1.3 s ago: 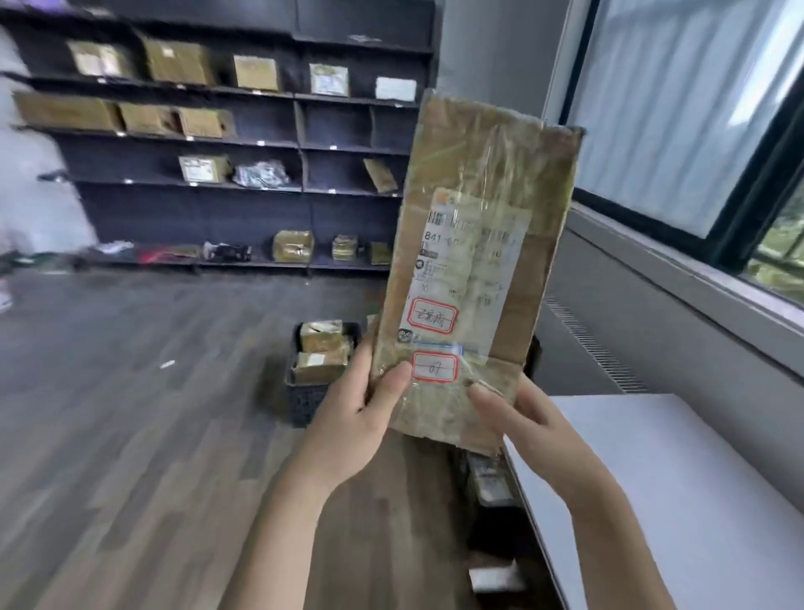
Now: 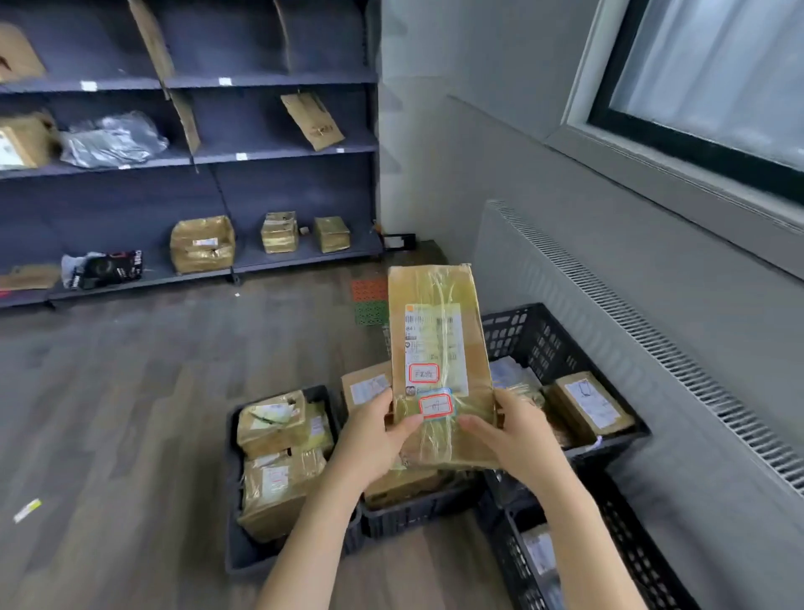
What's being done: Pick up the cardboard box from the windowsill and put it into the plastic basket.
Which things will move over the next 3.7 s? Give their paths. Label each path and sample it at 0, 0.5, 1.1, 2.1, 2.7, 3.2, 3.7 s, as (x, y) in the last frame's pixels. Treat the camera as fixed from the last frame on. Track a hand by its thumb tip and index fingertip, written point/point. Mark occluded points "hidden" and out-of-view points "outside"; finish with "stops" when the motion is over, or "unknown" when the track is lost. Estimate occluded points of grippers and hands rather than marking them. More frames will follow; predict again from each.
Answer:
long taped cardboard box with red-bordered stickers: (438, 365) (456, 377) (445, 420) (443, 403) (447, 418) (438, 412) (439, 414)
left hand: (423, 412)/(418, 385) (445, 415)/(446, 406) (442, 451)/(425, 440) (448, 433)/(440, 424) (445, 444)/(438, 440) (451, 450)/(424, 411) (446, 452)/(428, 414)
right hand: (457, 418)/(469, 409) (476, 402)/(480, 392) (462, 446)/(464, 439) (469, 424)/(469, 412) (470, 432)/(469, 423) (448, 425)/(454, 401) (442, 423)/(450, 398)

